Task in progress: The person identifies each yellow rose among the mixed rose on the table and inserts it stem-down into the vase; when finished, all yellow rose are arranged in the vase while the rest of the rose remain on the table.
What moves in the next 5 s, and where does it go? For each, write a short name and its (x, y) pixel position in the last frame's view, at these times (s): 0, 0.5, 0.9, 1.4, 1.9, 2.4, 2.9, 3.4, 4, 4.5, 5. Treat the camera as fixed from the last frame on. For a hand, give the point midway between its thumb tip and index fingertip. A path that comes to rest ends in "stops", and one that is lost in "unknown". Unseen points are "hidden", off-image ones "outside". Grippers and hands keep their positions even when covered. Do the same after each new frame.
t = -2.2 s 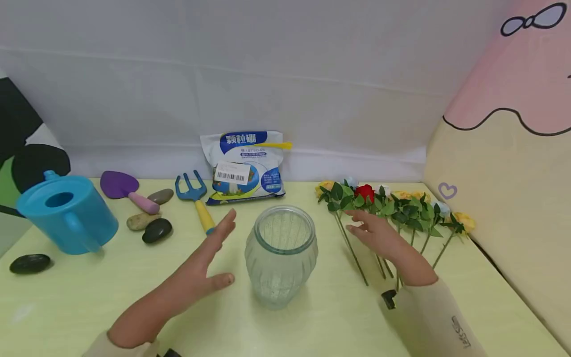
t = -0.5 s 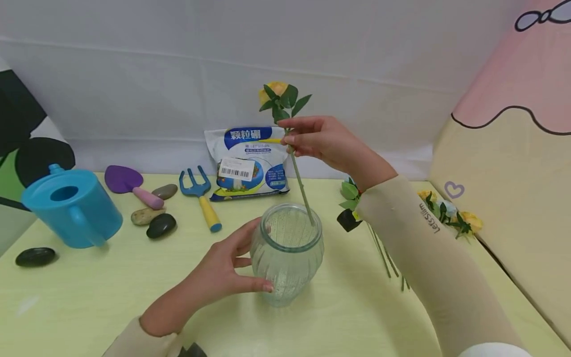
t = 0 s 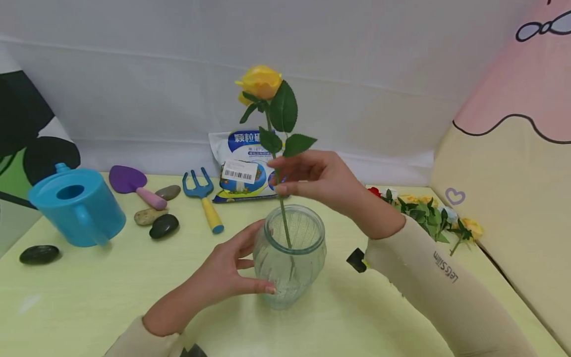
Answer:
yellow rose: (277, 174) (277, 194) (278, 203) (277, 219) stops
yellow rose: hidden (405, 232) (405, 232) (405, 232) (405, 232) (405, 232) (403, 238) (408, 235) (386, 211) (358, 179) (336, 168)
right hand: (266, 181) (270, 208) (275, 215) (327, 216) (381, 194) (398, 228) (391, 234) (398, 223) (383, 196) (356, 160) (335, 151)

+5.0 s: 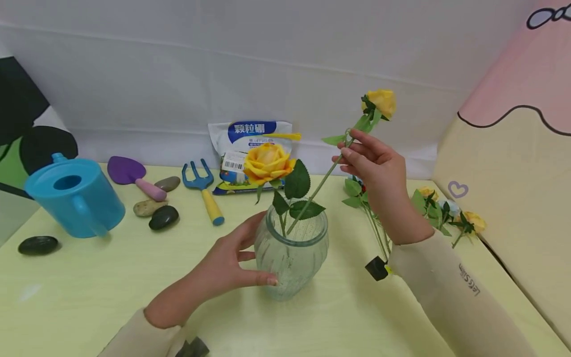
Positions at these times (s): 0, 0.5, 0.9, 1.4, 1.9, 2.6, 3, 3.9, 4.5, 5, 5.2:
yellow rose: (340, 159) (329, 185) (313, 186) (312, 193) (310, 199) stops
yellow rose: (424, 208) (424, 208) (424, 208) (424, 208) (424, 208) (424, 208) (421, 229) (401, 218) (376, 182) (357, 169) (358, 167)
right hand: (337, 142) (318, 186) (299, 193) (302, 202) (340, 209) (413, 217) (411, 220) (395, 202) (370, 163) (358, 150) (361, 150)

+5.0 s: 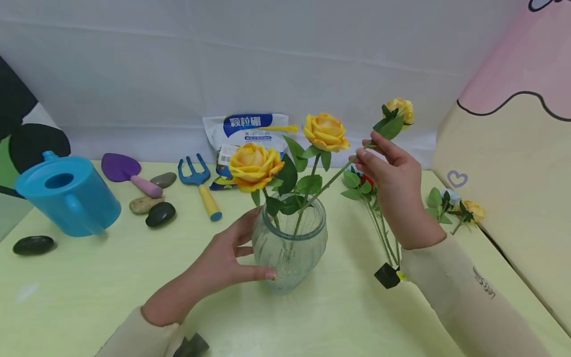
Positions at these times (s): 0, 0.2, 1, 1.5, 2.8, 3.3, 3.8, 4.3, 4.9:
yellow rose: (354, 161) (355, 159) (340, 186) (333, 187) (310, 184) stops
yellow rose: (457, 229) (457, 229) (457, 229) (457, 229) (457, 229) (457, 229) (457, 229) (455, 224) (449, 210)
right hand: (356, 141) (358, 141) (323, 193) (319, 198) (346, 204) (414, 215) (445, 226) unknown

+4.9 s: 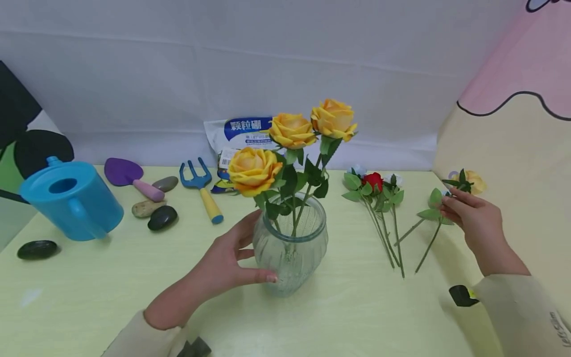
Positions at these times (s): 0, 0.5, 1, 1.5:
yellow rose: (436, 209) (414, 164) (393, 146) (346, 182)
right hand: (437, 194) (414, 146) (390, 129) (333, 176)

